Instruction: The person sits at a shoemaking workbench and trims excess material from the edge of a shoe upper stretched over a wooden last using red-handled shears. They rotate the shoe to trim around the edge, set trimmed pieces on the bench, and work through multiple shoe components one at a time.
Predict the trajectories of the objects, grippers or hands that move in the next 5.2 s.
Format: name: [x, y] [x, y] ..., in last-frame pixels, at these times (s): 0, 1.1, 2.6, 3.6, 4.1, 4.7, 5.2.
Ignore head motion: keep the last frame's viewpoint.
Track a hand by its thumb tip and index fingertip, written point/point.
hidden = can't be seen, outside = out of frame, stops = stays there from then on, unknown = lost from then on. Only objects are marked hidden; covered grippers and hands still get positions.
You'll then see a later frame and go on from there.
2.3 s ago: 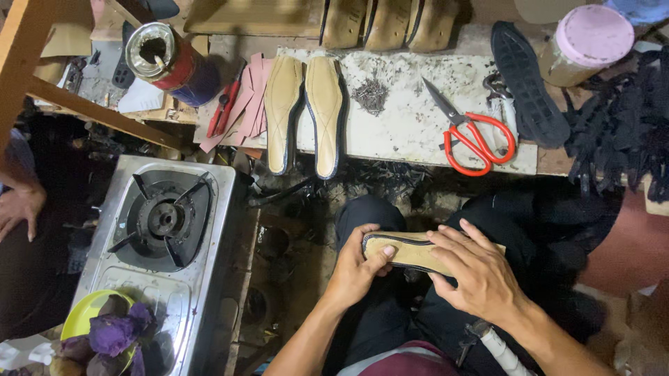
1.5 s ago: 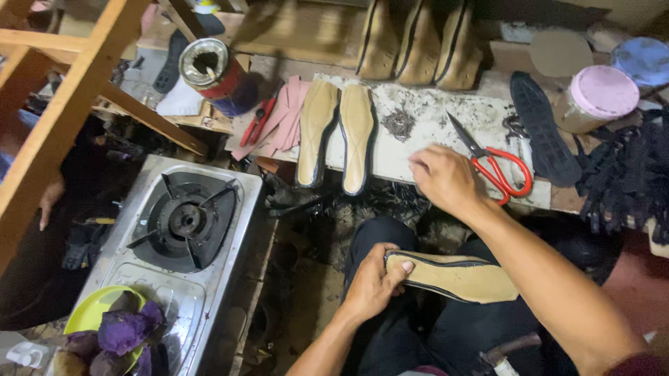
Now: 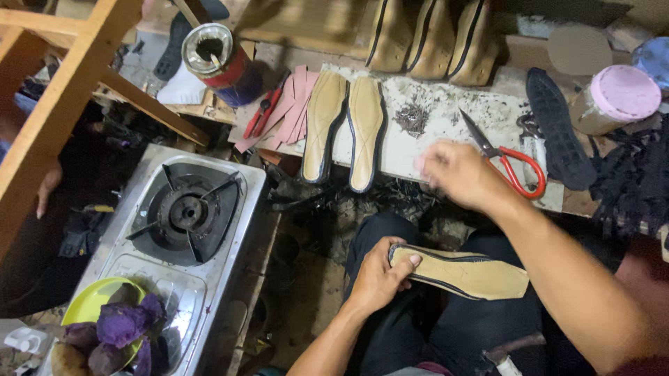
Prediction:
wooden shoe last with tan insole: [458, 273] [478, 273] [466, 276] [467, 293] [460, 327] [430, 324] [423, 319]
hammer with white-wrapped handle: [508, 361] [508, 361] [432, 289] outside hidden hidden hidden
left hand: [416, 257]/[407, 246] [405, 263]/[405, 248] [408, 258]/[404, 246] [410, 288]/[404, 270] [432, 352]/[427, 304] [431, 299]/[431, 275] [422, 292]/[422, 268]
right hand: [417, 166]/[420, 171] [394, 255]/[401, 254] [427, 309]/[428, 275] outside/[544, 344] [459, 335]/[471, 301] [434, 325]/[446, 284] [430, 317]/[436, 283]

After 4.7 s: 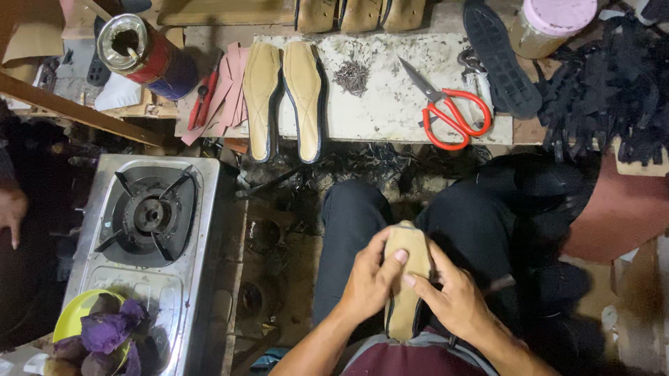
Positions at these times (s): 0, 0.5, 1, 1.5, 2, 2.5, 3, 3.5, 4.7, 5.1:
wooden shoe last with tan insole: [406, 278] [399, 274] [396, 264] [398, 246] [397, 252] [430, 282] [424, 285] stops
hammer with white-wrapped handle: hidden hidden [504, 337] [504, 337] [504, 337] [504, 337] [504, 337] [504, 337] [495, 296] [480, 289]
left hand: [401, 252]/[401, 230] [393, 248]/[393, 225] [385, 229]/[384, 213] [389, 221]/[391, 207] [388, 220]/[388, 204] [451, 247]/[447, 220] [444, 259]/[444, 243] [436, 260]/[439, 255] [438, 267]/[437, 251] [440, 268]/[435, 233]
right hand: [410, 278]/[419, 237] [406, 271]/[411, 237] [393, 119]/[396, 112] [349, 61]/[353, 59] [381, 71]/[380, 74] [469, 242]/[464, 242] [450, 253]/[445, 251] [452, 265]/[457, 261] [479, 310]/[485, 286] [465, 305]/[467, 292]

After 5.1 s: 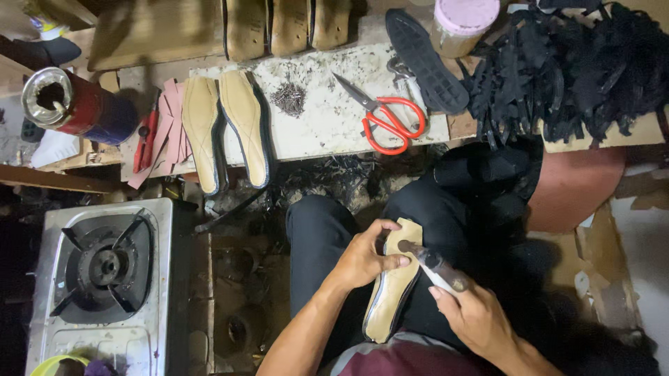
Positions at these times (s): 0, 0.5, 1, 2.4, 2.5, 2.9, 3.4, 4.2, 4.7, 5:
wooden shoe last with tan insole: [393, 280] [397, 279] [372, 288] [348, 309] [345, 310] [346, 314] [346, 316] [359, 315] [352, 314] [382, 312]
red-handled shears: [382, 114] [382, 114] [382, 114] [384, 294] [380, 295] [388, 298] [384, 298] [397, 299] [408, 278] [404, 259]
hammer with white-wrapped handle: [441, 276] [444, 307] [482, 328] stops
left hand: [408, 262]/[398, 229] [409, 267]/[400, 231] [374, 275]/[376, 229] [316, 263]/[325, 253] [312, 266]/[322, 256] [318, 275]/[328, 262] [317, 275]/[327, 265] [339, 282]/[347, 266] [332, 281]/[341, 268] [365, 275]/[374, 241]
right hand: [437, 293]/[437, 281] [455, 313]/[450, 279] [443, 236]/[444, 213] [387, 308]/[396, 287] [385, 307]/[393, 287] [393, 313]/[395, 291] [390, 316]/[391, 286] [398, 308]/[406, 292] [396, 295]/[418, 286] [381, 280]/[384, 259]

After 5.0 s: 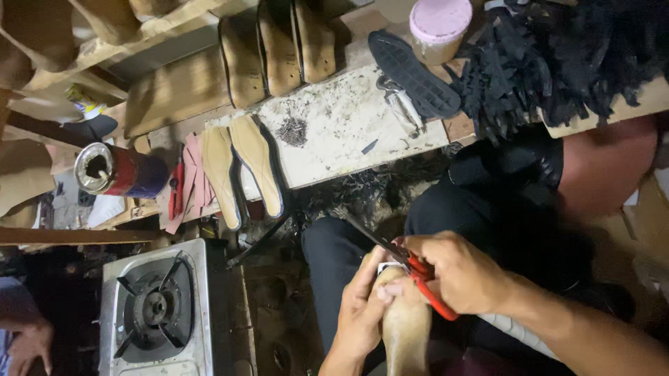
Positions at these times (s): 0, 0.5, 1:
wooden shoe last with tan insole: [405, 322] [322, 300] [294, 298]
red-handled shears: [408, 265] [428, 249] [418, 301]
left hand: [381, 286]/[389, 251] [387, 292]/[372, 258] [351, 300]/[340, 271]
right hand: [397, 289]/[399, 267] [403, 273]/[404, 262] [421, 315]/[418, 285]

